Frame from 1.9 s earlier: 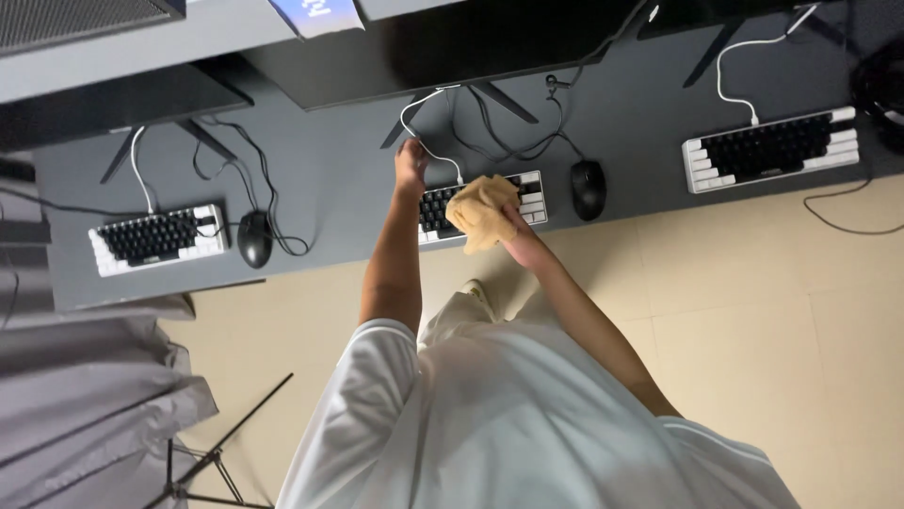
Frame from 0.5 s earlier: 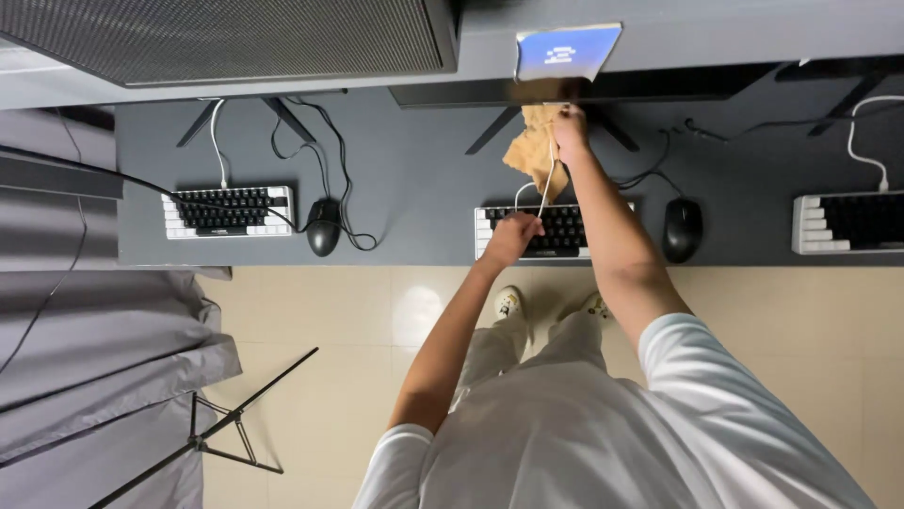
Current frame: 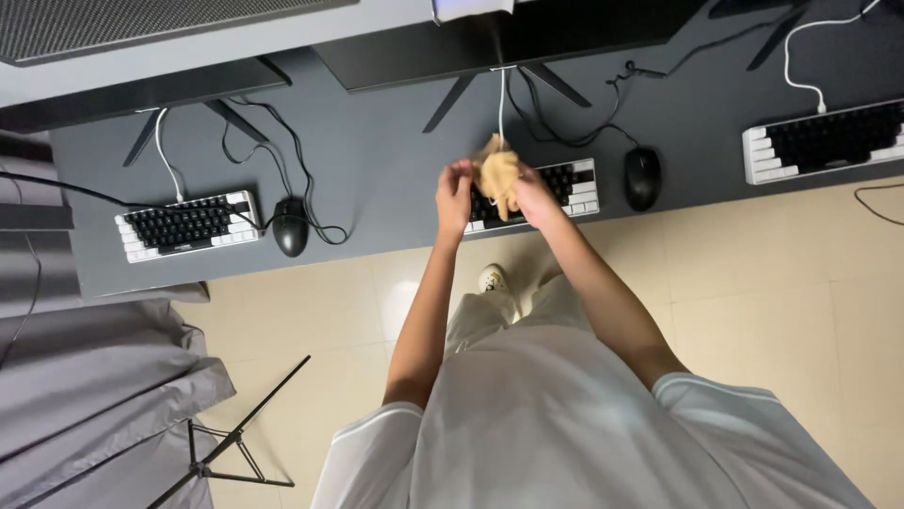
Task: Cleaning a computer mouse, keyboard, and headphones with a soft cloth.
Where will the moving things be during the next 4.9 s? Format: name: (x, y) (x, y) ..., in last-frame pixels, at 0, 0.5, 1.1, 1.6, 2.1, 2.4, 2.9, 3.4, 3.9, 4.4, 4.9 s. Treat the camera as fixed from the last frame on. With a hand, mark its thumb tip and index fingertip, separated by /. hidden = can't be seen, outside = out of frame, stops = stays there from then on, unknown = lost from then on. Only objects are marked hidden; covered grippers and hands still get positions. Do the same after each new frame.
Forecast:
tan cleaning cloth: (497, 175) (503, 183) (496, 165) (513, 147) (585, 151) (531, 188) (499, 181) (497, 190) (490, 190) (470, 179) (457, 176)
black and white keyboard: (525, 197) (525, 197) (525, 197) (525, 197) (508, 188) (521, 190) (520, 196) (515, 199) (509, 201) (472, 198) (471, 196)
white keyboard cable: (501, 124) (491, 136) (473, 112) (442, 121) (388, 128) stops
left hand: (468, 174)/(472, 166) (486, 110)/(494, 103) (475, 113)/(480, 114) (436, 125)/(445, 123) (462, 201)/(428, 162) (469, 230)/(427, 172) (470, 235)/(416, 182) (465, 237)/(410, 184) (429, 211)/(418, 193) (434, 201)/(406, 181) (432, 204)/(407, 182)
right hand: (508, 173)/(500, 163) (519, 171)/(508, 156) (499, 152)/(492, 136) (528, 140)/(520, 116) (590, 160)/(595, 132) (486, 227)/(474, 201) (434, 185)/(438, 158) (477, 235)/(464, 224) (443, 220)/(429, 196) (475, 225)/(454, 202) (440, 222)/(425, 183)

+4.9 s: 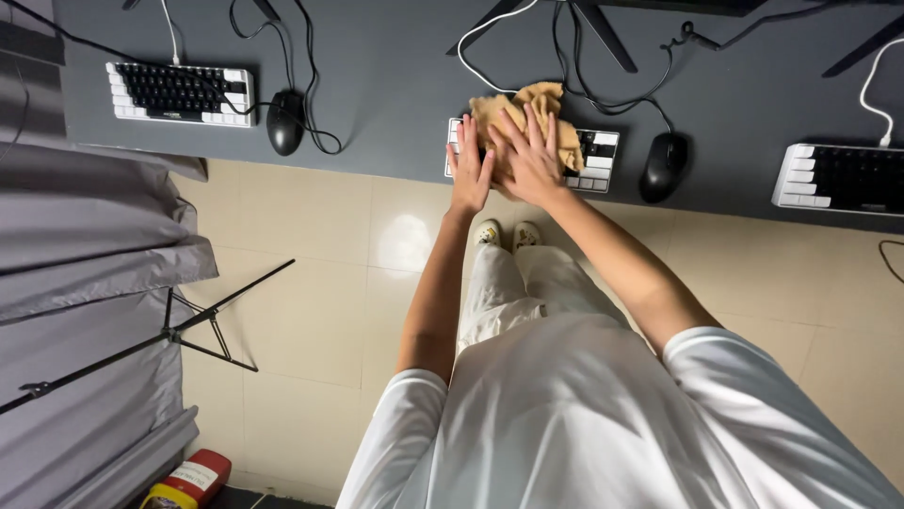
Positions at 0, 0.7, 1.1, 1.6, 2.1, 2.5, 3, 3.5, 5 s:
tan cleaning cloth: (528, 127) (566, 150) (565, 135) (585, 135) (613, 180) (647, 200) (561, 147) (490, 121) (535, 141)
black and white keyboard: (531, 154) (529, 153) (531, 153) (531, 150) (544, 150) (547, 144) (550, 138) (490, 147) (483, 160)
left hand: (492, 151)/(471, 119) (502, 155)/(481, 121) (534, 176)/(509, 128) (537, 182)/(505, 123) (570, 192)/(583, 122) (570, 186)/(614, 114) (554, 167)/(539, 82) (519, 182)/(499, 99) (473, 143)/(471, 109)
right hand: (494, 173)/(492, 126) (557, 205)/(548, 174) (538, 146)/(547, 114) (570, 152)/(583, 120) (611, 205)/(614, 188) (693, 196)/(669, 183) (553, 180)/(541, 136) (497, 65)/(477, 77) (516, 141)/(511, 112)

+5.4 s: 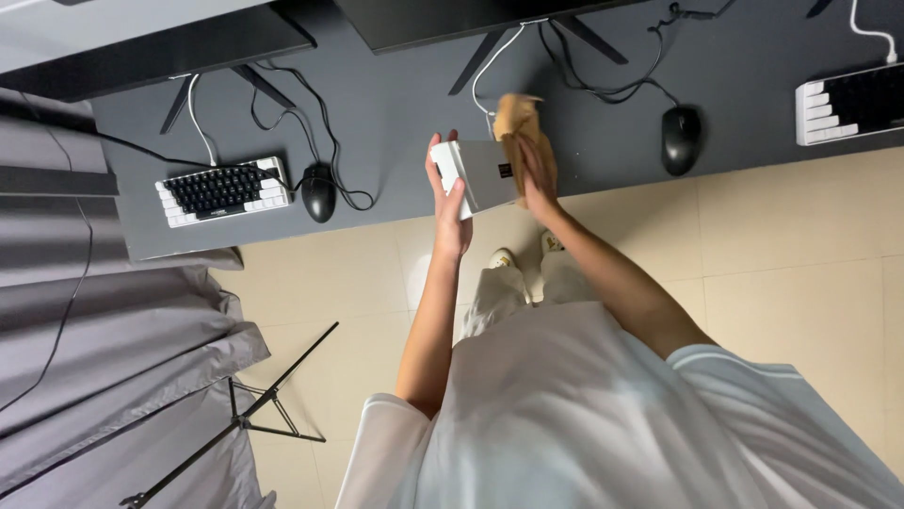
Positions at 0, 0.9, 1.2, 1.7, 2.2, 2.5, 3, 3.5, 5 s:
tan cleaning cloth: (523, 141) (528, 182) (519, 234) (588, 235) (646, 220) (704, 210) (768, 220) (776, 206) (601, 61)
black and white keyboard: (477, 175) (492, 176) (531, 225) (567, 236) (554, 191) (576, 181) (611, 149) stops
black headphone cable: (664, 28) (664, 28) (664, 28) (664, 28) (664, 28) (664, 28) (709, 106) (664, 80) (725, 41)
left hand: (458, 177)/(434, 136) (496, 201)/(476, 160) (520, 219)/(481, 136) (582, 218)/(578, 135) (570, 202)/(575, 132) (608, 174)/(587, 120) (589, 117)/(595, 97) (572, 101)/(554, 90) (644, 109)/(641, 113)
right hand: (525, 163)/(520, 136) (547, 162)/(526, 153) (545, 187)/(530, 179) (637, 215)/(611, 206) (692, 217)/(676, 197) (719, 202)/(697, 191) (773, 197)/(755, 201) (771, 194)/(755, 193) (590, 10)/(585, 7)

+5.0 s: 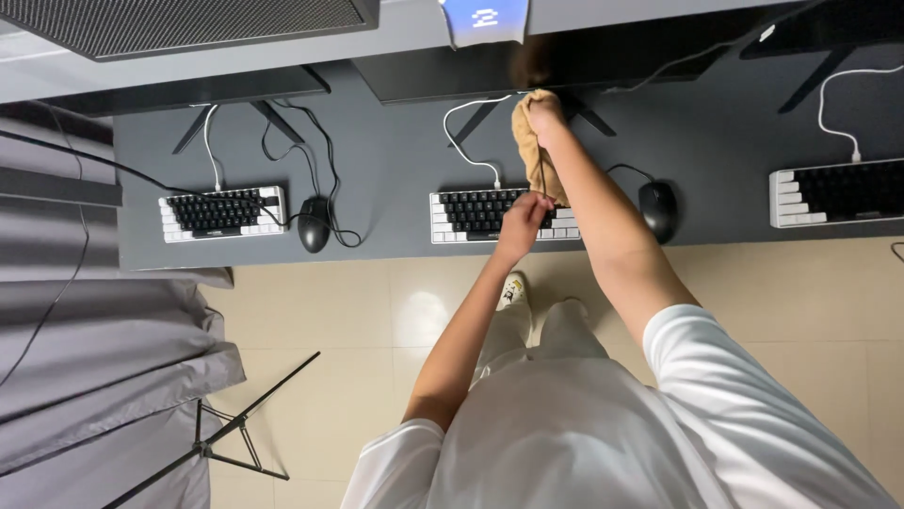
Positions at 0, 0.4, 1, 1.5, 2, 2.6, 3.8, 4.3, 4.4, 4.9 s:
tan cleaning cloth: (534, 144) (538, 145) (543, 203) (592, 282) (638, 285) (709, 282) (648, 254) (638, 287) (641, 282) (670, 277)
black headphone cable: (542, 177) (547, 186) (532, 167) (551, 239) (625, 289) (605, 279) (561, 297) (664, 318) (666, 314) (675, 320)
left hand: (545, 201)/(545, 203) (541, 203)/(549, 204) (528, 181)/(539, 178) (495, 170)/(505, 171) (614, 264)/(614, 271) (585, 250)/(576, 238) (523, 262)/(524, 242) (627, 289)/(622, 273) (632, 293)/(626, 282) (637, 297)/(620, 290)
right hand: (524, 100)/(520, 97) (538, 104)/(530, 108) (543, 196)/(540, 194) (599, 276)/(596, 277) (637, 294)/(637, 291) (756, 295)/(754, 266) (663, 237)/(652, 233) (644, 266)/(638, 264) (646, 264)/(641, 262) (689, 253)/(682, 247)

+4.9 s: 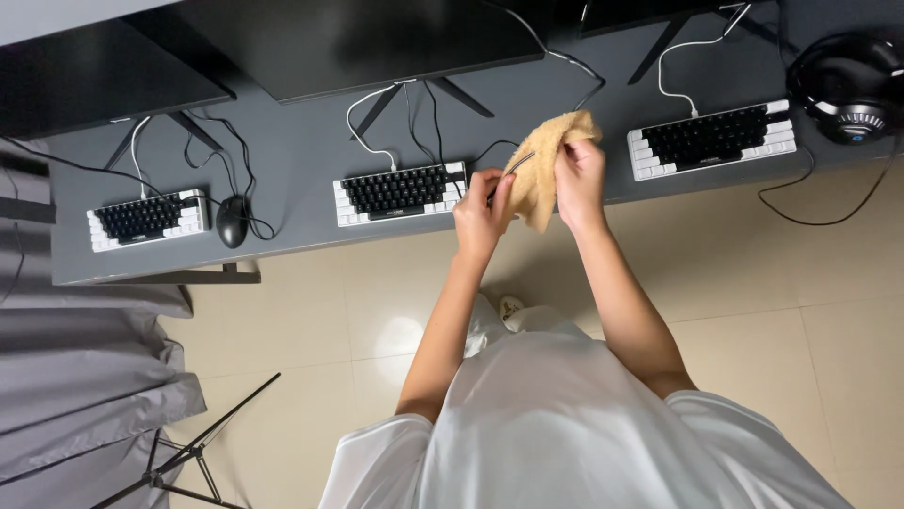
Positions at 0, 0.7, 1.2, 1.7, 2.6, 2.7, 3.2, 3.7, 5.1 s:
tan cleaning cloth: (544, 165) (534, 173) (523, 154) (509, 157) (482, 86) (470, 74) (469, 20) outside (451, 225)
black over-ear headphones: hidden hidden hidden hidden hidden hidden hidden outside (374, 122)
black headphone cable: (520, 164) (512, 183) (508, 121) (515, 128) (483, 165) (482, 151) (474, 77) (450, 34) (435, 96)
left hand: (510, 176)/(498, 175) (482, 202)/(476, 196) (503, 168)/(492, 162) (516, 219)/(510, 210) (487, 193)/(488, 181) (481, 168)/(479, 150) (476, 122)/(472, 130) (452, 102)/(449, 109) (354, 149)/(346, 119)
right hand: (552, 140)/(545, 136) (564, 124)/(545, 123) (524, 164)/(513, 159) (524, 128)/(512, 128) (487, 60)/(476, 60) (470, 65)/(460, 67) outside outside (452, 186)/(458, 198)

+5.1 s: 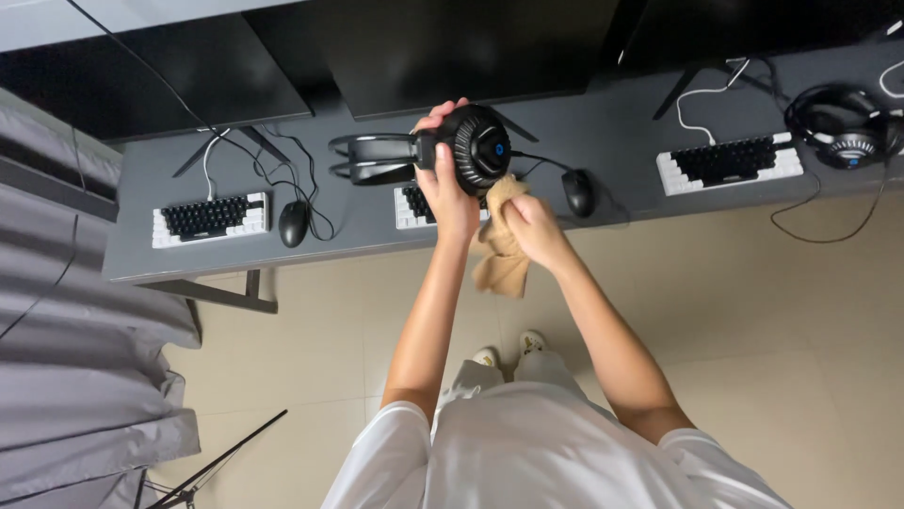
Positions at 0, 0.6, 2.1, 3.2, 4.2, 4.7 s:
tan cleaning cloth: (501, 240) (546, 220) (498, 206) (617, 188) (601, 204) (585, 249)
black over-ear headphones: (438, 150) (412, 171) (539, 212) (585, 157) (594, 171) (614, 211)
left hand: (450, 141)/(445, 119) (368, 157)/(395, 136) (551, 250)/(542, 219) (552, 175)/(533, 159) (561, 167)/(547, 153) (597, 185)/(591, 157)
right hand: (505, 204)/(509, 216) (541, 241)/(542, 220) (543, 187)/(521, 188) (584, 190)/(574, 169) (574, 229)/(573, 223) (598, 213)/(576, 219)

